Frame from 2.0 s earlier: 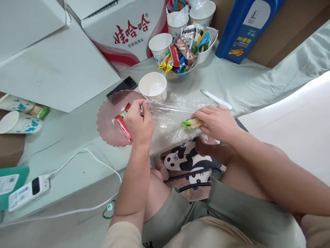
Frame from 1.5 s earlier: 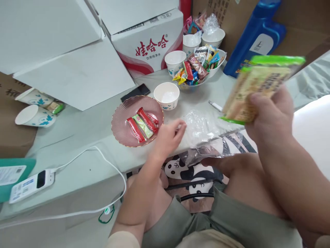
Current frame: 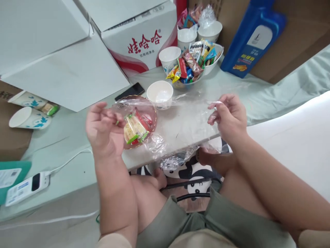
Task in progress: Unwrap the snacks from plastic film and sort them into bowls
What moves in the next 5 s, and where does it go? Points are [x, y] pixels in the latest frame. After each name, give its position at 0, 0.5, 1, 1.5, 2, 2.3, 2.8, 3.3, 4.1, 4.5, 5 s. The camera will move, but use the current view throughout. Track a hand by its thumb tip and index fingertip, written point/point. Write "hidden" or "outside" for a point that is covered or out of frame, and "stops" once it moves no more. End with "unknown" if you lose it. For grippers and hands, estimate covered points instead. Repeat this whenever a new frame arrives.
clear plastic film: [173, 127] [190, 111] [179, 125] [182, 135] [181, 127] [193, 152] [200, 137] [186, 126] [202, 141] [191, 126] [190, 127]
left hand: [118, 115]/[113, 105] [156, 110]/[154, 111] [138, 113]/[137, 112] [141, 126]/[140, 128] [148, 126]/[146, 110] [156, 138]/[164, 119] [173, 126]/[172, 110] [181, 121]/[178, 117] [172, 125]/[177, 128] [181, 128]/[172, 109] [183, 125]/[182, 122]
right hand: [213, 100]/[217, 103] [230, 105]/[229, 93] [215, 105]/[212, 102] [223, 110]/[222, 116] [213, 119]/[216, 107] [213, 115]/[210, 104] [199, 118]/[201, 118] [193, 126]/[193, 124] [214, 113]/[210, 126] [201, 122]/[203, 114] [196, 125]/[193, 121]

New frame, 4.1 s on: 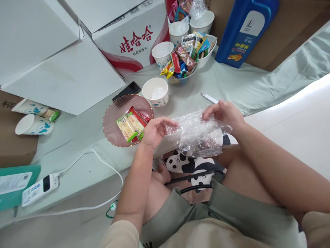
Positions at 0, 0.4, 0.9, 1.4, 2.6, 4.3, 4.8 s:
clear plastic film: [197, 134] [186, 121] [186, 122] [188, 124] [153, 87] hidden hidden
film-wrapped red snack packets: hidden hidden hidden hidden hidden [40, 115] [49, 114]
left hand: [168, 122]/[173, 124] [176, 124]/[167, 105] [179, 121]/[178, 118] [176, 128]/[178, 125] [129, 118]/[128, 114] [55, 152]/[54, 150] [57, 153]/[58, 151]
right hand: [207, 107]/[204, 120] [196, 117]/[198, 108] [191, 120]/[189, 116] [203, 115]/[203, 118] [158, 86]/[155, 87] [53, 121]/[45, 112] [58, 115]/[53, 109]

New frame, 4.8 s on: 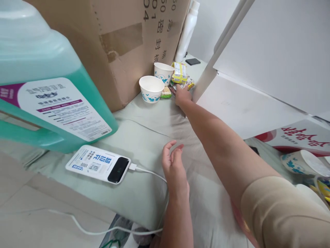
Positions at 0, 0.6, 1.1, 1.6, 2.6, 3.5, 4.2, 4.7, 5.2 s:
yellow and silver snack sticks: [187, 86] [177, 116] [189, 137] outside outside outside outside outside outside
clear plastic film: [187, 86] [178, 115] [186, 133] outside outside outside outside outside outside
film-wrapped red snack packets: [173, 90] [167, 127] [188, 152] [185, 141] stops
film-wrapped green cracker packets: [166, 92] [151, 121] [154, 118] stops
white paper bowl with blue print: [152, 89] [131, 107] [134, 103] stops
left hand: [178, 148]/[174, 143] [173, 154]/[170, 149] [178, 159]/[176, 158] outside outside outside/[327, 236] outside [315, 243]/outside outside
right hand: [177, 98]/[177, 89] [169, 136]/[171, 123] [189, 152]/[186, 139] outside outside outside outside outside outside

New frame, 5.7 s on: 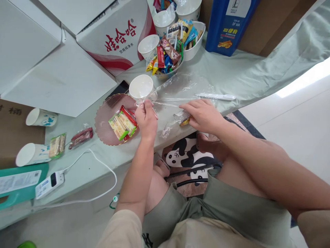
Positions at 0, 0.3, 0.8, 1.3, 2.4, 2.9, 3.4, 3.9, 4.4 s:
yellow and silver snack sticks: [184, 120] [177, 116] [166, 127] [164, 123] [180, 100] [132, 88] [127, 110] stops
clear plastic film: [173, 102] [162, 101] [140, 114] [131, 109] hidden [68, 152] [79, 156] [119, 146] [131, 130]
left hand: [145, 96]/[153, 107] [124, 96]/[137, 105] [97, 99]/[113, 109] [80, 101]/[97, 110] unknown
right hand: [192, 117]/[180, 107] [186, 117]/[180, 112] [169, 131]/[166, 121] [168, 129]/[163, 118] [177, 112]/[176, 98] [115, 95]/[120, 88] [126, 175]/[115, 137] [143, 110]/[148, 113] [156, 103]/[157, 104]

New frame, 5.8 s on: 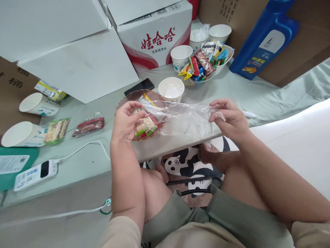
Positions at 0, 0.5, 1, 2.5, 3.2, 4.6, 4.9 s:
clear plastic film: [180, 118] [186, 120] [173, 116] [204, 118] [209, 121] [201, 123] [205, 120]
left hand: [147, 112]/[140, 107] [148, 115]/[143, 102] [153, 112]/[148, 101] [193, 115]/[193, 112] [196, 121]/[190, 110] [186, 123]/[192, 117] [204, 125]/[203, 118]
right hand: [210, 118]/[210, 124] [221, 122]/[217, 134] [218, 129]/[206, 131] [209, 113]/[206, 110] [224, 110]/[223, 106] [205, 123]/[203, 117] [203, 124]/[201, 127]

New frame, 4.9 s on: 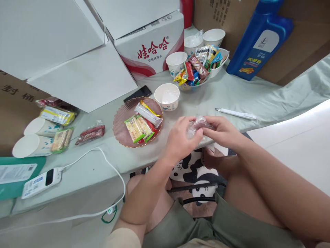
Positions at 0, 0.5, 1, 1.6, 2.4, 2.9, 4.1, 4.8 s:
clear plastic film: [199, 126] [186, 107] hidden hidden hidden [167, 97] stops
white utility knife: [236, 114] [236, 114] [236, 114] [236, 114] [236, 114] [236, 114] [231, 113] [208, 120]
film-wrapped red snack packets: [91, 134] [91, 134] [91, 134] [89, 138] [161, 110] [188, 122] [190, 125] [192, 123]
left hand: [198, 131]/[197, 124] [166, 118]/[165, 111] [91, 114]/[89, 118] [33, 157]/[56, 164] [101, 124]/[103, 123] [187, 127]/[187, 125] [191, 126]/[190, 124] [190, 122]/[185, 117]
right hand: [196, 131]/[196, 133] [190, 110]/[190, 110] [163, 102]/[163, 102] [88, 147]/[85, 138] [160, 127]/[159, 124] [192, 131]/[190, 122] [234, 119]/[233, 108] [208, 123]/[208, 127]

